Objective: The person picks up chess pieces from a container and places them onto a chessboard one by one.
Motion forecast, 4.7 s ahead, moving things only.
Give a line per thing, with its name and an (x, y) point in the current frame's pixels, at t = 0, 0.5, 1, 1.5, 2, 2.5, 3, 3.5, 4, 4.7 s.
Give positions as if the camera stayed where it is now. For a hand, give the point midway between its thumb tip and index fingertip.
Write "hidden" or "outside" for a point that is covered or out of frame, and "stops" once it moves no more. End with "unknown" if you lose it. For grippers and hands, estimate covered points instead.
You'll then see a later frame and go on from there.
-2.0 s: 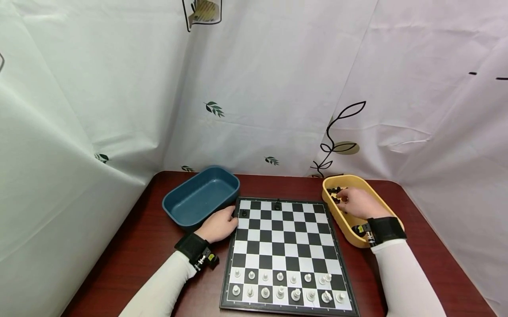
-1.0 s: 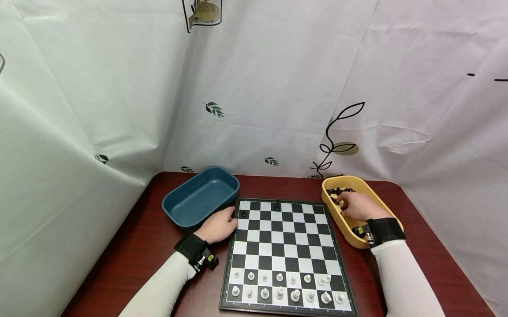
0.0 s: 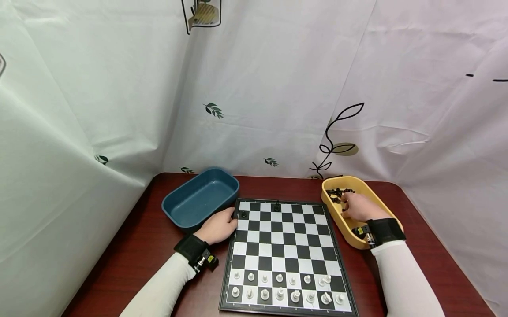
black chess pawn: (345, 206) (345, 205) (345, 203) (346, 199) (346, 195) (344, 187) (330, 185) (307, 189) (283, 197) (262, 210)
right hand: (347, 211) (347, 210) (347, 207) (347, 204) (349, 196) (345, 189) (332, 186) (307, 190) (284, 198) (261, 212)

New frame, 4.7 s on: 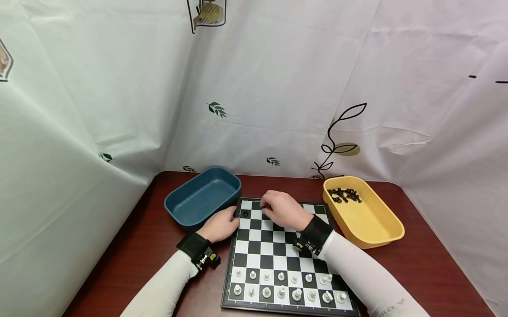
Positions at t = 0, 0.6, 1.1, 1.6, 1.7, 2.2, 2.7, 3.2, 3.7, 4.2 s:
right hand: (263, 211) (255, 214) (255, 214) (254, 214) (254, 214) (256, 214) (277, 205) (310, 195) (337, 187) (349, 185)

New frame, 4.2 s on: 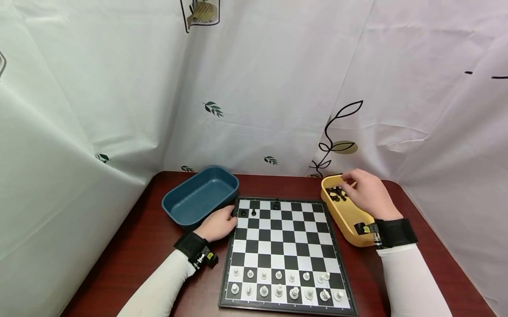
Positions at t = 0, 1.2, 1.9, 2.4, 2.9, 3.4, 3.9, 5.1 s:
black chess pawn: hidden hidden hidden hidden hidden hidden (342, 208) (342, 191)
right hand: (346, 184) (342, 202) (341, 207) (341, 209) (342, 212) (344, 215) (346, 214) (348, 193)

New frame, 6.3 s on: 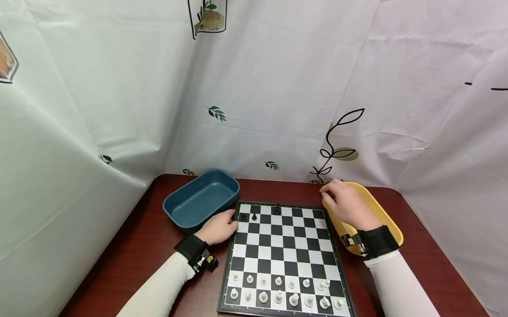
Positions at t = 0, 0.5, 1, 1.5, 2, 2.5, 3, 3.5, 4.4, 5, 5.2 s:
black chess pawn: (321, 193) (304, 199) (289, 205) (278, 210) (268, 214) (266, 216) stops
right hand: (325, 195) (306, 201) (291, 206) (278, 211) (270, 215) (267, 218) (267, 219) (266, 220) (266, 220) (270, 211) (280, 204)

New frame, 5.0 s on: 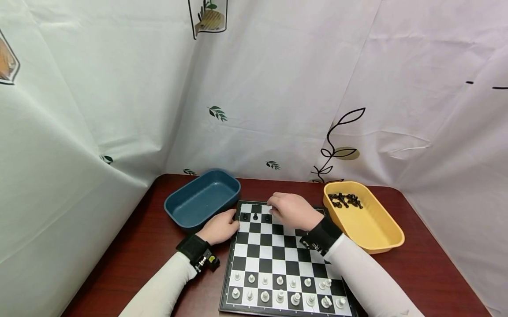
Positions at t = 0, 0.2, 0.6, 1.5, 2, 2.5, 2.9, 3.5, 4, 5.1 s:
right hand: (271, 211) (281, 203) (299, 195) (337, 188) (346, 189) (344, 194) (342, 199) (340, 204) (338, 208) (343, 214)

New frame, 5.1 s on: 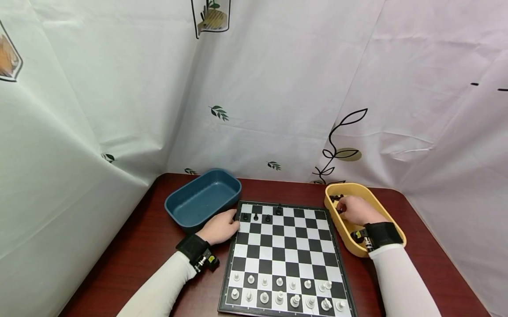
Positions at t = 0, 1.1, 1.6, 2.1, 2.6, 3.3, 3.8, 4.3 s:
black chess pawn: (341, 210) (345, 206) (347, 203) (346, 189) (334, 187) (306, 197) (291, 208) (285, 214)
right hand: (345, 215) (346, 209) (348, 206) (347, 190) (335, 188) (308, 199) (292, 210) (285, 217)

